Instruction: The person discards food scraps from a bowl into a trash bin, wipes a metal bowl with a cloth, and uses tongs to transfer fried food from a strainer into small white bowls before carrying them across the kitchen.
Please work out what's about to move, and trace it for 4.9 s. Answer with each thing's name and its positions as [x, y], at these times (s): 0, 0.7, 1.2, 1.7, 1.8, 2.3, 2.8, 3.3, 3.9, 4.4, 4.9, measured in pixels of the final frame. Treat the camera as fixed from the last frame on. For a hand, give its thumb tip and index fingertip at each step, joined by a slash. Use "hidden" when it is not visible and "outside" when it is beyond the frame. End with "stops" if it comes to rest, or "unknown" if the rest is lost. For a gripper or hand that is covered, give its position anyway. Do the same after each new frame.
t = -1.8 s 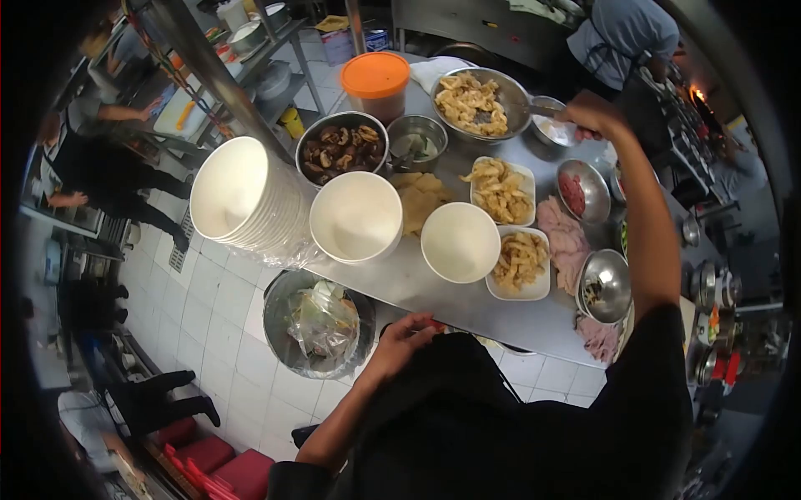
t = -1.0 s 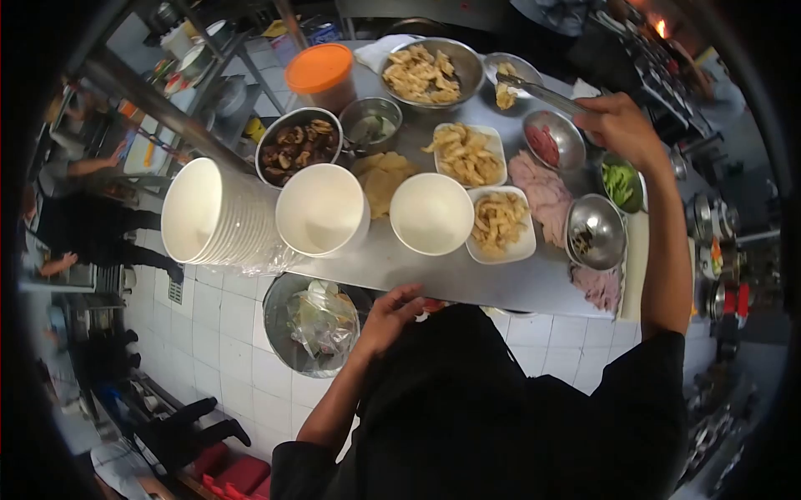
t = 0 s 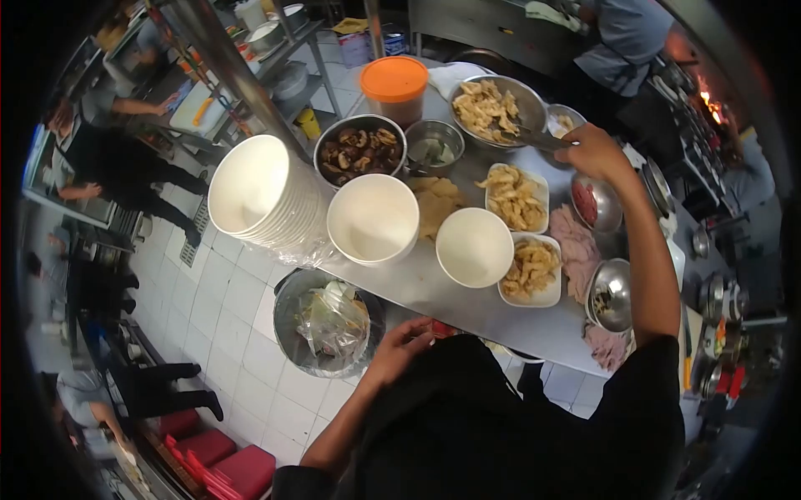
metal tongs: [532, 137] [586, 190] [573, 316] [579, 185] [557, 142] [583, 199] [605, 267] [612, 289] [523, 122] [535, 126] [597, 285]
left hand: [429, 332]/[431, 318] [425, 320]/[426, 307] [436, 329]/[439, 316] [494, 350]/[501, 329] [522, 346]/[533, 326] [542, 306]/[543, 299] [509, 322]/[518, 310] [506, 326]/[510, 308] [428, 339]/[421, 324] [435, 327]/[428, 312] [440, 326]/[438, 310]
right hand: [560, 148]/[568, 142] [623, 222]/[620, 204] [591, 341]/[601, 326] [607, 206]/[613, 194] [582, 156]/[591, 159] [545, 126]/[552, 127] [628, 298]/[630, 271] [624, 312]/[633, 286] [545, 131]/[546, 118] [565, 135]/[565, 124] [619, 316]/[624, 296]

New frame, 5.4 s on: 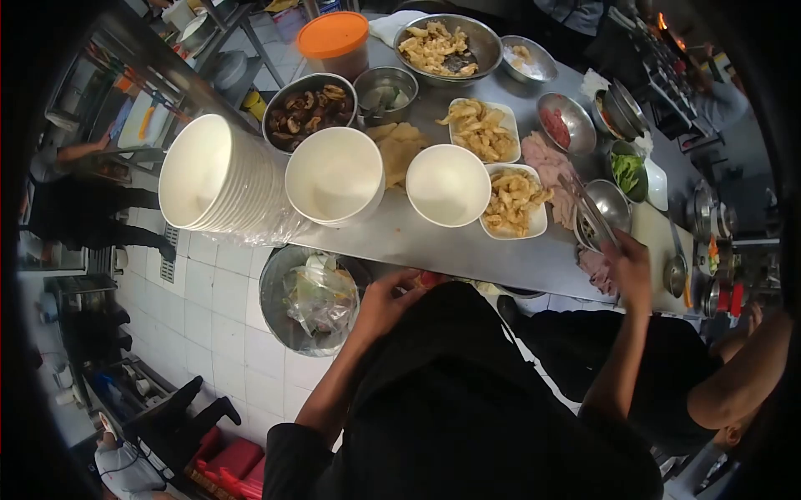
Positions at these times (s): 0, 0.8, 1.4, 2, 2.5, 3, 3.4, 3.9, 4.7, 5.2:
metal tongs: [591, 210] [553, 231] stops
left hand: [420, 289]/[416, 269] [408, 288]/[402, 272] [403, 288]/[398, 273] [409, 254]/[410, 262] [427, 246]/[427, 252] [444, 258]/[442, 264] [467, 285]/[464, 286] [583, 261]/[581, 264] [550, 257]/[544, 257] [484, 286]/[482, 283]
right hand: [607, 239]/[611, 229] [720, 211]/[728, 195] [716, 193]/[719, 176] [591, 102]/[586, 91] [675, 183]/[675, 178] [701, 224]/[702, 219] [707, 260]/[707, 252] [731, 237]/[731, 233] [738, 217]/[738, 210] [614, 138]/[608, 127]

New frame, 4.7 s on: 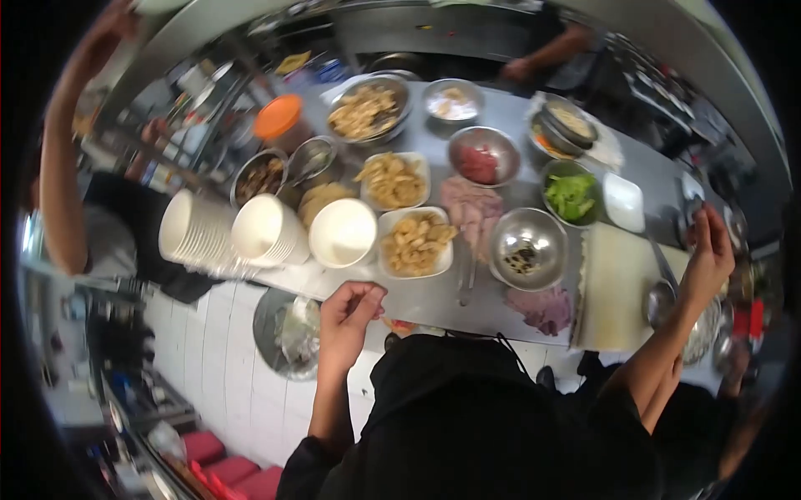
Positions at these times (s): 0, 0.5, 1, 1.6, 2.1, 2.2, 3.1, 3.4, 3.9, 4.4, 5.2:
small metal cup: hidden hidden hidden hidden hidden hidden [388, 56] [393, 74] [376, 57] [370, 66] hidden
left hand: [378, 288]/[380, 289] [315, 308]/[319, 306] [326, 254]/[330, 252] [358, 217]/[355, 222] [337, 226]/[339, 232] [327, 232]/[328, 238] [212, 304]/[214, 303] [218, 295]/[219, 294] [216, 299]/[218, 297] [236, 295]/[238, 292] [245, 307]/[246, 304]
right hand: [703, 209]/[705, 199] [473, 160]/[469, 150] [609, 182]/[606, 173] [694, 272]/[696, 280] [713, 258]/[708, 266] [716, 235]/[713, 233] [400, 48]/[395, 47] [410, 57]/[405, 57] [394, 47]/[387, 48] [384, 56]/[384, 54] [370, 90]/[385, 83]

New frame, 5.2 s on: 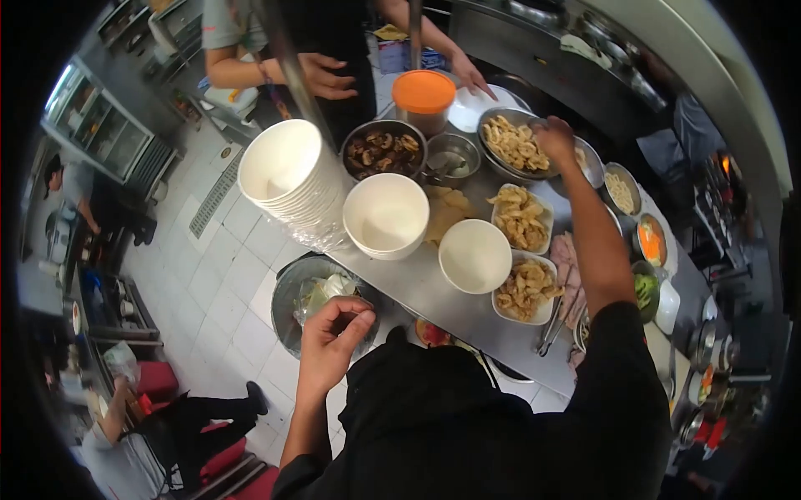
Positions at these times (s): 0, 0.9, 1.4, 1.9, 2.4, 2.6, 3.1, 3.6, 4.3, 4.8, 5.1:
metal tongs: [552, 326] [552, 326] [552, 326] [560, 315] [571, 303] [581, 302] [561, 166] [542, 155] [521, 291] [453, 324] [509, 299]
metal strainer of fried food: [518, 142] [518, 142] [518, 142] [518, 142] [522, 144] [521, 144] [519, 137] [506, 132] [400, 346] [416, 341] [407, 342]
left hand: [370, 313]/[368, 308] [452, 283]/[453, 277] [486, 245]/[482, 240] [488, 200]/[479, 198] [494, 166]/[480, 161] [502, 147]/[492, 151] [498, 136]/[494, 141] [472, 146]/[467, 143] [331, 366]/[325, 360] [355, 365]/[344, 364] [353, 366]/[343, 364]
right hand: [535, 122]/[545, 120] [653, 376]/[660, 379] [631, 361]/[634, 353] [552, 325]/[549, 331] [556, 333]/[579, 317] [573, 337]/[592, 317] [578, 192]/[584, 177] [573, 182]/[569, 157] [544, 332]/[552, 296] [482, 357]/[481, 325] [535, 345]/[540, 307]

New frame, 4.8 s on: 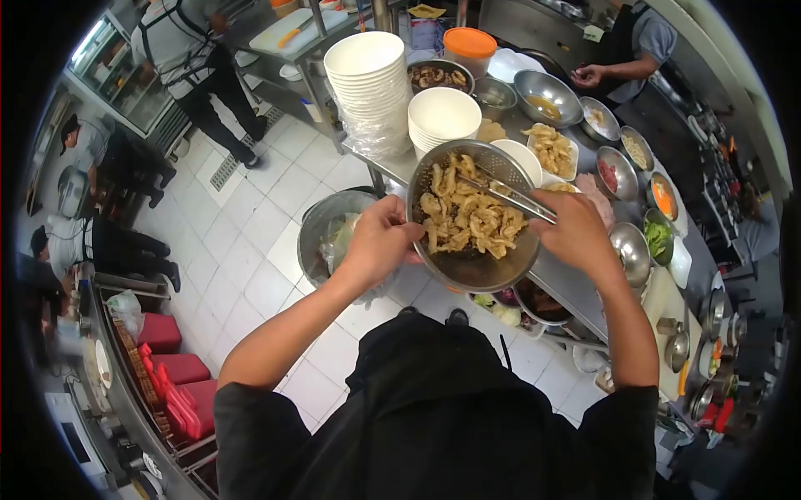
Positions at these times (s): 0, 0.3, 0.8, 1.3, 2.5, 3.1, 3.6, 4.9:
metal tongs: [511, 196] [562, 173] [542, 206] [546, 205] [555, 201] [541, 199] [571, 166] [567, 173]
metal strainer of fried food: [474, 215] [471, 218] [471, 218] [466, 222] [485, 193] [482, 187] [469, 193] [461, 183]
left hand: [420, 225]/[408, 223] [417, 227]/[407, 224] [411, 226]/[401, 224] [410, 224]/[405, 219] [421, 205]/[412, 200] [424, 196]/[417, 194] [407, 207]/[399, 204] [402, 202]/[393, 202]
right hand: [541, 220]/[537, 193] [586, 205]/[585, 177] [576, 221]/[565, 190] [579, 220]/[567, 194] [579, 228]/[569, 205] [572, 225]/[565, 201] [589, 187]/[593, 166] [585, 200]/[590, 185]

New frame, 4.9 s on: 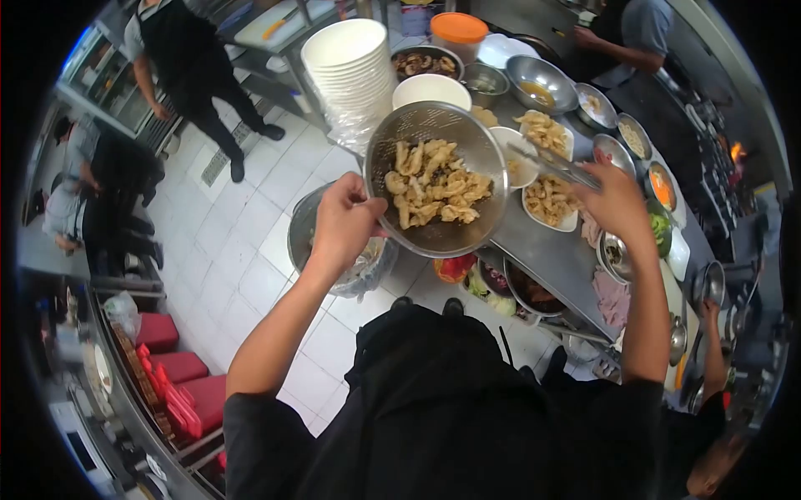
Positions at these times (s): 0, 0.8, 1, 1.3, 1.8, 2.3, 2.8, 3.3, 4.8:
metal tongs: [557, 165] [561, 150] [557, 150] [508, 176] [537, 161] [552, 184] [566, 159] [538, 209] [540, 206]
metal strainer of fried food: [436, 179] [437, 183] [431, 183] [440, 184] [445, 187] [444, 184] [439, 188] [444, 178] [456, 185]
left hand: [381, 198]/[372, 197] [384, 202]/[377, 201] [381, 201]/[373, 201] [387, 201]/[380, 198] [393, 203]/[385, 201] [391, 197]/[383, 194] [385, 205]/[379, 201] [389, 195]/[381, 193] [399, 190]/[390, 189]
right hand: [578, 192]/[584, 176] [580, 175]/[588, 158] [575, 169]/[584, 152] [544, 198]/[542, 170] [573, 188]/[567, 166] [573, 200]/[574, 177] [598, 191]/[599, 171] [582, 233]/[581, 198] [576, 223]/[565, 198]

